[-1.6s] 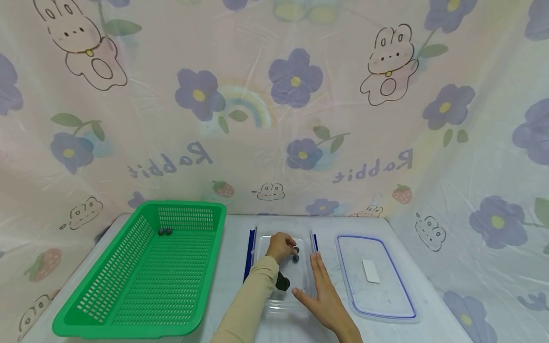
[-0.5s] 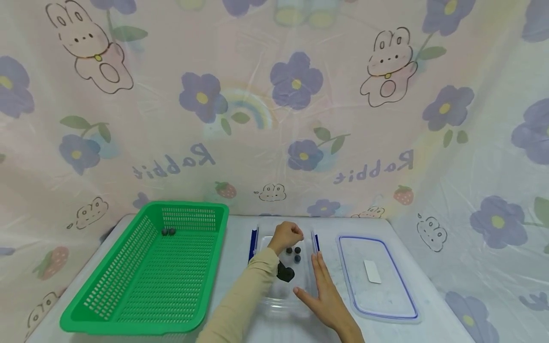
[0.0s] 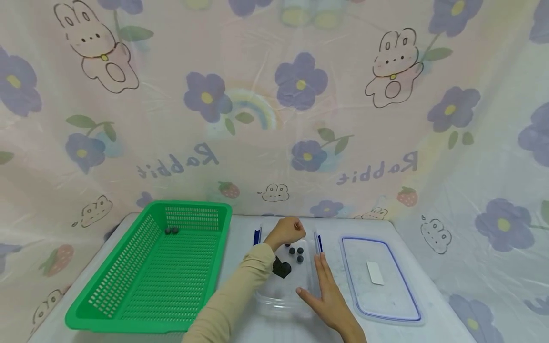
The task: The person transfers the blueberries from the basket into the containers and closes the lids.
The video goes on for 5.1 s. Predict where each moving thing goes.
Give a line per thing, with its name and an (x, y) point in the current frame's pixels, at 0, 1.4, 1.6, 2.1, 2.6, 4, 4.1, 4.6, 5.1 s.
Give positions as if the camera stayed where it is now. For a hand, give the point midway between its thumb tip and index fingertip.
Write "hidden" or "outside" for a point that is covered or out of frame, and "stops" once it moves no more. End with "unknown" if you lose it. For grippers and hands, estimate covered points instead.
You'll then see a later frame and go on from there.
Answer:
left hand: (306, 235) (286, 226) (272, 220) (227, 199) (189, 189) (170, 225) (171, 227) (173, 230) (175, 233)

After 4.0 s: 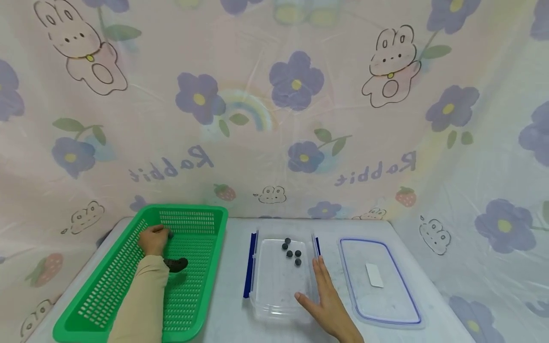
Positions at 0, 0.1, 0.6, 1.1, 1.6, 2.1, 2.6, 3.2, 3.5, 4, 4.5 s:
blueberry: (169, 233) (169, 233) (169, 234) (171, 235) (172, 235) (170, 227) (170, 217) (175, 215) (178, 216) (194, 217) (219, 220)
left hand: (164, 229) (166, 232) (168, 234) (170, 237) (170, 236) (168, 228) (170, 216) (176, 214) (178, 217) (195, 218) (221, 221)

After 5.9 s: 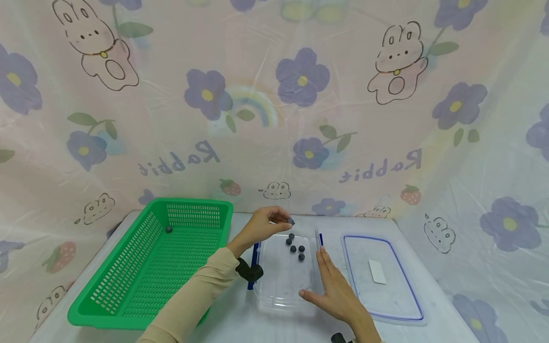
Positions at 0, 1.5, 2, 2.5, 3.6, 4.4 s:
blueberry: (291, 222) (291, 236) (288, 243) (286, 251) stops
left hand: (293, 225) (294, 239) (290, 248) (290, 251) (298, 238) (270, 217)

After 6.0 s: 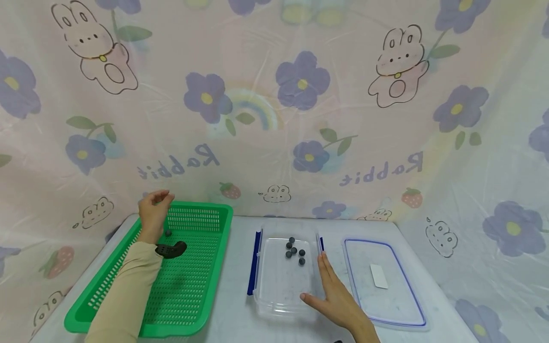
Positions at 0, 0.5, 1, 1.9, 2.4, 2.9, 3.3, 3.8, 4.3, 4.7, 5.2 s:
blueberry: (168, 232) (168, 232) (168, 232) (168, 232) (171, 230) (172, 231) (179, 234) (179, 228) (174, 213) (181, 203) (202, 200)
left hand: (171, 193) (163, 209) (164, 225) (170, 233) (172, 234) (172, 232) (177, 236) (176, 229) (172, 214) (180, 203) (203, 199)

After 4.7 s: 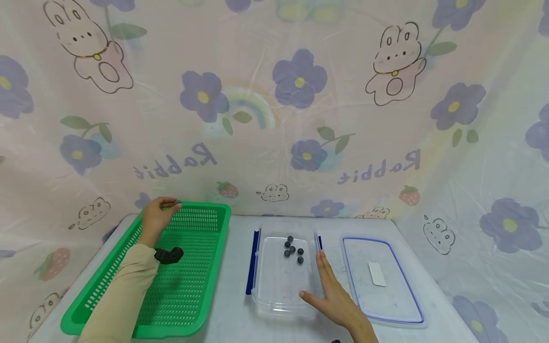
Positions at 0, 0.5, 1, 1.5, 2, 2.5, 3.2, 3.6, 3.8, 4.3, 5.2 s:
blueberry: (178, 203) (199, 199) (229, 201) (266, 212) (294, 229) (303, 243) (301, 252) (294, 261) stops
left hand: (177, 203) (201, 198) (233, 202) (269, 216) (297, 232) (306, 246) (302, 255) (296, 265) (295, 266) (293, 267) (307, 243)

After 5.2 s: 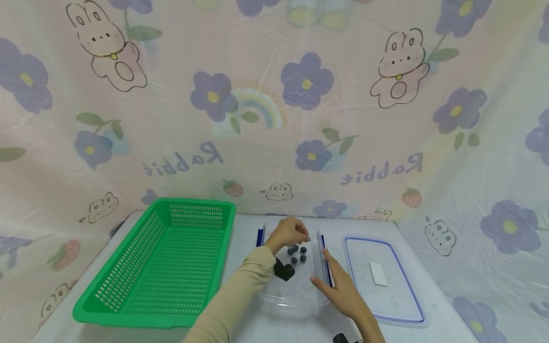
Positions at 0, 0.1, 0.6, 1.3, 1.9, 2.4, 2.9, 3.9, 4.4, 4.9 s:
clear lid with blue rim: (382, 278) (382, 278) (382, 278) (382, 278) (382, 278) (382, 278) (382, 279) (390, 278) (400, 265) (390, 250)
left hand: (311, 241) (316, 235) (351, 227) (398, 274) (366, 275) (359, 274) (362, 277) (373, 280) (375, 266) (360, 248)
right hand: (321, 263) (324, 261) (359, 252) (412, 260) (414, 275) (417, 285) (419, 291) (427, 296) (437, 283) (429, 267)

